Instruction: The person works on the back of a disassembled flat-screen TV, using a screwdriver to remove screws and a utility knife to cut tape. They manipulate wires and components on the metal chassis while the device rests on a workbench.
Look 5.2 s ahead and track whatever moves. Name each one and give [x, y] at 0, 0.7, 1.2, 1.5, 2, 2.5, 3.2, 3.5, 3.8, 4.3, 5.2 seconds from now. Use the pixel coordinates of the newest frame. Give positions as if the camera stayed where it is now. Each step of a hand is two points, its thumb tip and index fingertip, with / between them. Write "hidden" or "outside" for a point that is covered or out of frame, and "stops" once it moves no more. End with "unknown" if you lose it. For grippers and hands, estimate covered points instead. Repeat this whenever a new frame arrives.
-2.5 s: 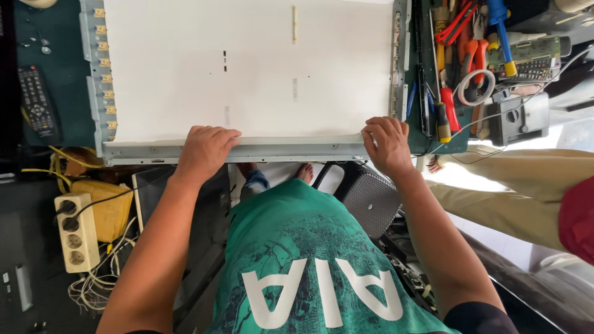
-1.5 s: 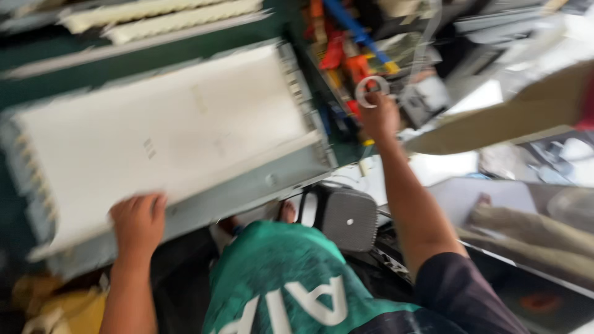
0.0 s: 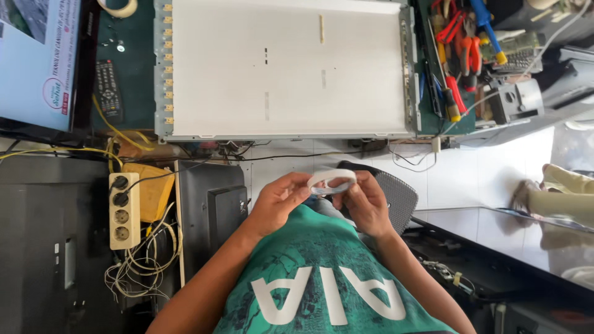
white tape roll: [331, 182] [297, 203] [276, 226] [281, 237] [295, 221] [303, 210] [311, 167] [331, 154] [328, 151] [309, 149] [301, 129]
red utility knife: [455, 93] [455, 93] [455, 93] [455, 93] [455, 93] [455, 93] [455, 93] [447, 88] [447, 91] [464, 72] [344, 119]
left hand: [310, 197]/[316, 184] [289, 228]/[293, 209] [275, 209]/[288, 210] [291, 218]/[300, 211] [301, 234]/[299, 217] [317, 223]/[316, 209] [316, 167]/[315, 151] [343, 167]/[330, 141] [342, 159]/[328, 129] [324, 162]/[312, 124] [321, 148]/[320, 98]
right hand: [355, 192]/[347, 185] [313, 202]/[312, 191] [307, 233]/[297, 201] [301, 239]/[302, 228] [304, 215]/[309, 213] [320, 194]/[325, 188] [427, 101]/[424, 97] [449, 94]/[451, 92] [449, 98]/[453, 94] [469, 79]/[470, 67] [345, 132]/[338, 113]

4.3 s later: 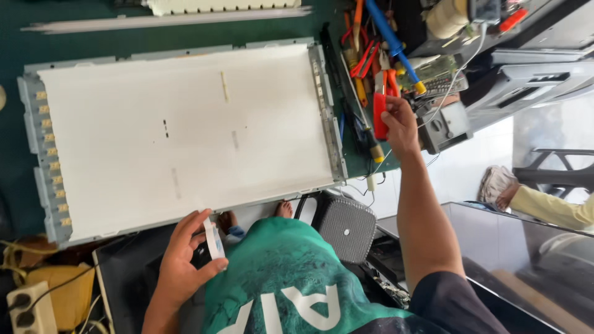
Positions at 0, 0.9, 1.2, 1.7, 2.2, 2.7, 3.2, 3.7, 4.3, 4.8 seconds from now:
white reflector sheet: [190, 137] [190, 137] [190, 137] [190, 137] [190, 137] [190, 137] [190, 137] [189, 133] [192, 132] [187, 120]
white tape roll: [213, 243] [202, 230] [198, 235] [69, 193] [44, 190] [18, 187] stops
red utility knife: [380, 113] [233, 226] [221, 226] [330, 191] [379, 146] [380, 121] stops
short white tape strip: hidden hidden hidden outside [107, 198] [229, 219] [276, 201] [311, 187] [311, 185] [318, 172]
left hand: [225, 263]/[208, 219] [205, 267]/[198, 206] [195, 276]/[189, 217] [69, 214]/[3, 183] unknown
right hand: [386, 119]/[385, 106] [230, 240]/[217, 223] [225, 242]/[211, 225] [317, 188]/[320, 182] [368, 153]/[382, 147] [289, 175]/[290, 170] [268, 206]/[269, 203] [339, 187]/[338, 188] [335, 181]/[336, 183] [329, 185]/[330, 187]

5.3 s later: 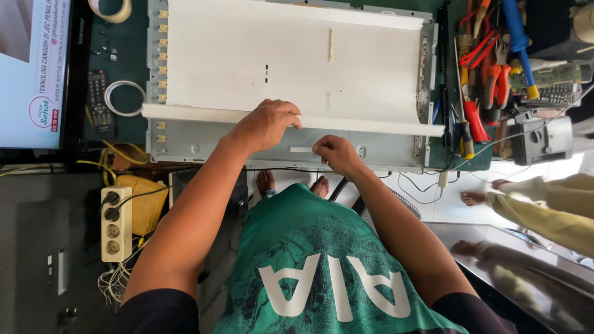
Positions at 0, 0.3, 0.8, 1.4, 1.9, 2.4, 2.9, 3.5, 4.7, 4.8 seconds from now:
white reflector sheet: [293, 72] [290, 74] [291, 79] [291, 82] [290, 83] [286, 83] [289, 70] stops
short white tape strip: [302, 149] [298, 148] [317, 186] [338, 192] [337, 189] [326, 188] [313, 152] [297, 139] stops
left hand: [289, 126]/[296, 134] [283, 128]/[298, 135] [283, 151]/[293, 147] [287, 164]/[288, 159] [293, 163]/[299, 152] [291, 161]/[299, 154] [291, 123]/[289, 129] [297, 113]/[288, 119] stops
right hand: [316, 153]/[317, 155] [311, 152]/[311, 153] [333, 187]/[332, 185] [349, 198]/[348, 196] [348, 195]/[347, 194] [336, 199]/[336, 198] [326, 161]/[327, 162] [309, 144]/[310, 145] [301, 144]/[309, 146] [300, 144]/[310, 146]

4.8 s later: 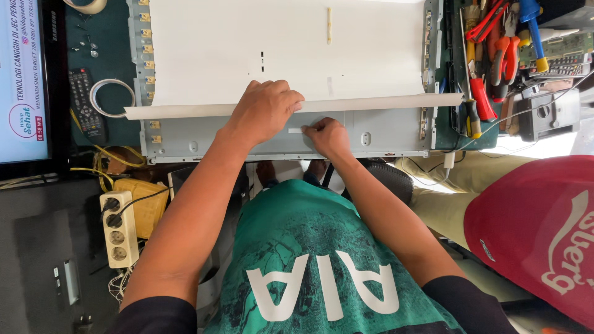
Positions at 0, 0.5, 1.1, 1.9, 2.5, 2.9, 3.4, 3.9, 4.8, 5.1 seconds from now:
white reflector sheet: [290, 58] [289, 57] [286, 56] [294, 51] [298, 61] [302, 71] [303, 76] stops
red utility knife: [481, 98] [481, 98] [481, 98] [481, 98] [490, 85] [482, 81] [473, 169] [407, 190] [378, 181] [351, 155]
left hand: [302, 107]/[293, 114] [302, 107]/[294, 114] [302, 107]/[294, 112] [303, 107]/[299, 107] [292, 125]/[292, 119] [302, 158]/[303, 147] [421, 148]/[416, 126] [368, 193]/[366, 187] [251, 235]/[249, 221] [295, 171]/[297, 162]
right hand: [304, 136]/[313, 137] [307, 135]/[319, 136] [318, 135]/[345, 127] [324, 134]/[345, 125] [488, 99]/[491, 92] [475, 93]/[486, 96] [489, 152]/[460, 160] [406, 206]/[390, 196] [365, 196]/[371, 186] [350, 166]/[351, 156]

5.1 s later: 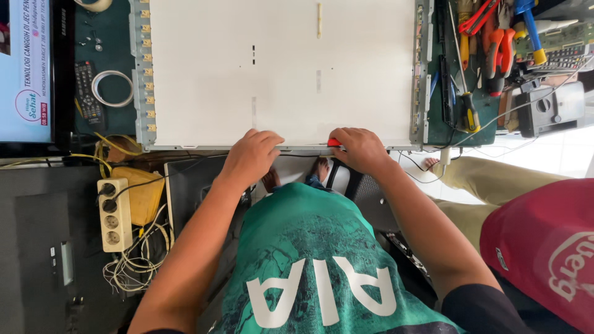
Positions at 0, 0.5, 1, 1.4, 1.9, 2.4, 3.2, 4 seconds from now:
white reflector sheet: [282, 63] [284, 62] [281, 64] [285, 64] [283, 62] [283, 49] [283, 60] [287, 60]
red utility knife: [335, 143] [336, 146] [335, 146] [335, 144] [346, 137] [357, 131] [371, 124] [376, 126]
left hand: [277, 156]/[279, 148] [280, 149]/[281, 147] [283, 154]/[282, 149] [286, 149]/[286, 146] [290, 128]/[292, 125] [292, 109]/[296, 111] [303, 139]/[299, 130] [297, 143]/[302, 132]
right hand: [335, 155]/[335, 145] [336, 155]/[336, 149] [336, 155]/[336, 148] [332, 151]/[335, 145] [333, 153]/[337, 138] [323, 130]/[324, 124] [320, 126]/[327, 127] [322, 124]/[332, 127]

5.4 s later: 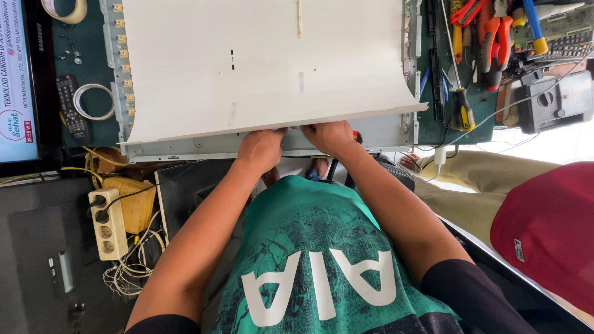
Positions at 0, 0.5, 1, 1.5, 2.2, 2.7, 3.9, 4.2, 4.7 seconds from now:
white reflector sheet: [265, 61] [266, 61] [268, 61] [267, 59] [265, 60] [265, 56] [248, 69] stops
red utility knife: [355, 135] [353, 136] [352, 137] [352, 137] [351, 138] [354, 132] [349, 204] [352, 215] [336, 180]
left hand: [279, 149]/[285, 137] [285, 144]/[284, 138] [289, 126]/[286, 130] [285, 127]/[285, 129] [291, 132]/[286, 131] [276, 134]/[272, 136] [249, 179]/[250, 171] [272, 173]/[275, 154] [262, 183]/[266, 152]
right hand: [301, 130]/[317, 134] [300, 131]/[314, 134] [299, 130]/[312, 134] [298, 130]/[313, 133] [298, 127]/[312, 132] [299, 128]/[310, 130] [346, 208]/[351, 213] [347, 217]/[351, 220] [310, 185]/[318, 144]

